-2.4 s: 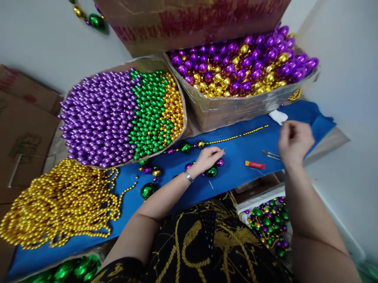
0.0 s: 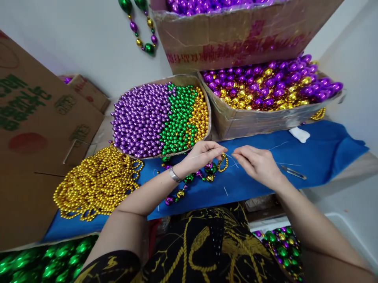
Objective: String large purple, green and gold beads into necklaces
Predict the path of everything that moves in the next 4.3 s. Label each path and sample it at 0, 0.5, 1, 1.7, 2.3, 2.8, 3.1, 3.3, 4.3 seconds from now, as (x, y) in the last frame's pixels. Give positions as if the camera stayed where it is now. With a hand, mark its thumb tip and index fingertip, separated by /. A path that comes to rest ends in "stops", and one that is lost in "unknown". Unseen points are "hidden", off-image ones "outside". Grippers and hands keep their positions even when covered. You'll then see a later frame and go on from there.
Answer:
purple, green and gold bead necklace: (200, 174) (202, 174) (199, 176) (197, 172) (186, 187) (185, 186) (184, 188) (184, 188) (207, 162)
left hand: (226, 149)/(225, 155) (228, 152)/(227, 157) (227, 160)/(238, 151) (225, 157)/(229, 150) (221, 159)/(236, 154) (224, 160)/(235, 157) (222, 161)/(235, 158) (220, 161)/(235, 157) (203, 154)/(202, 159)
right hand: (235, 156)/(233, 159) (229, 153)/(226, 153) (236, 159)/(228, 157) (228, 169)/(226, 170) (227, 161)/(223, 165) (229, 156)/(223, 156) (225, 165)/(220, 169) (223, 162)/(219, 167) (230, 162)/(229, 167)

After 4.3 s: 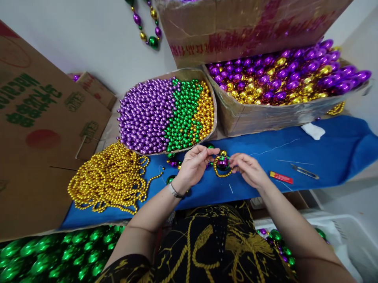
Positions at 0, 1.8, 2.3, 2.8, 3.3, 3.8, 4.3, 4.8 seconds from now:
purple, green and gold bead necklace: (213, 160) hidden hidden (160, 132) (195, 164) (206, 158) (207, 166) (206, 166)

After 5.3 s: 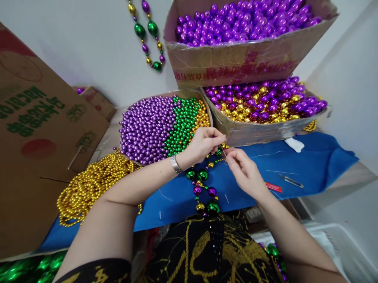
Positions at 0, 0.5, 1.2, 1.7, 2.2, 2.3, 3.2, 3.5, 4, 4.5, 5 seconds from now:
left hand: (227, 137)/(224, 142) (216, 134)/(214, 137) (216, 156)/(211, 158) (215, 159)/(213, 162) (212, 165)/(211, 168) (212, 168)/(210, 171) (200, 169)/(200, 172) (199, 171)/(197, 175) (202, 169)/(204, 167) (203, 171)/(208, 167) (187, 160)/(187, 169)
right hand: (227, 160)/(224, 163) (225, 163)/(222, 163) (221, 155)/(214, 149) (215, 185)/(209, 180) (214, 172)/(215, 176) (216, 163)/(214, 167) (216, 156)/(217, 158) (211, 164)/(212, 166) (206, 162)/(207, 165) (210, 168)/(211, 172) (230, 154)/(229, 161)

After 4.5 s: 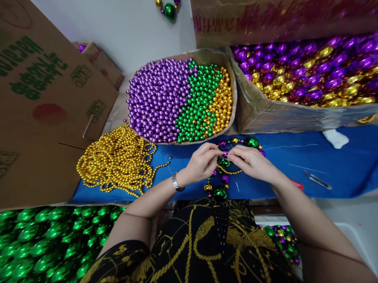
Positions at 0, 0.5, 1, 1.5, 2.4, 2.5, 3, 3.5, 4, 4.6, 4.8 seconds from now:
purple, green and gold bead necklace: (224, 167) (226, 164) (228, 163) (232, 167) (231, 159) (231, 160) (231, 163) (233, 163) (239, 163) (243, 164) (244, 165)
left hand: (219, 159)/(226, 156) (203, 146)/(202, 155) (210, 149)/(204, 158) (228, 155)/(228, 158) (224, 154)/(225, 160) (221, 153)/(223, 158) (212, 147)/(208, 156) (223, 157)/(222, 163) (246, 171)/(249, 154) (246, 159)/(247, 152) (246, 161)/(248, 151)
right hand: (228, 157)/(228, 161) (257, 145)/(254, 153) (249, 151)/(250, 160) (225, 144)/(220, 142) (219, 159)/(218, 160) (223, 158)/(221, 160) (256, 151)/(254, 156) (233, 165)/(236, 162) (268, 140)/(258, 147) (300, 182)/(297, 177) (313, 180)/(309, 177)

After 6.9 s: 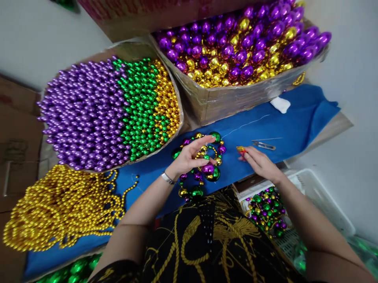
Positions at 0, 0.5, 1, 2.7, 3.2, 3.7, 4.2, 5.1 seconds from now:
purple, green and gold bead necklace: (201, 165) (197, 166) (196, 166) (207, 157) (274, 195) (325, 225) (280, 213) hidden
red lighter: (243, 151) (218, 152) (216, 158) hidden hidden outside (294, 165) (244, 156)
long white thread: (242, 126) (242, 126) (242, 126) (242, 126) (242, 126) (242, 126) (242, 126) (211, 147)
right hand: (244, 156)/(237, 152) (212, 150)/(218, 158) (211, 152)/(213, 157) unknown

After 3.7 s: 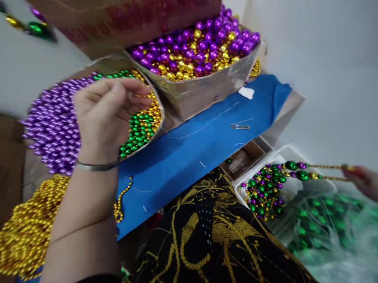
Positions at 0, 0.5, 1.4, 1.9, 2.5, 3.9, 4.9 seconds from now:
purple, green and gold bead necklace: (292, 171) (263, 178) hidden hidden hidden hidden hidden
red lighter: (353, 171) (265, 135) (225, 139) stops
long strand of small gold beads: (30, 228) (30, 228) (30, 228) (30, 228) (52, 217) outside outside
long white thread: (198, 130) (198, 130) (196, 135) (195, 135) (191, 136) (185, 137) (184, 136)
left hand: (123, 85)/(137, 83) (188, 147)/(191, 146) (185, 159)/(188, 152) (177, 160)/(180, 155) (140, 195)/(144, 190) (159, 158)/(163, 159) (161, 157)/(165, 160)
right hand: (337, 161)/(345, 171) (261, 139)/(260, 135) (201, 145)/(199, 146) (193, 150)/(193, 149) (187, 154)/(189, 152) (165, 159)/(161, 154) (164, 155)/(157, 152)

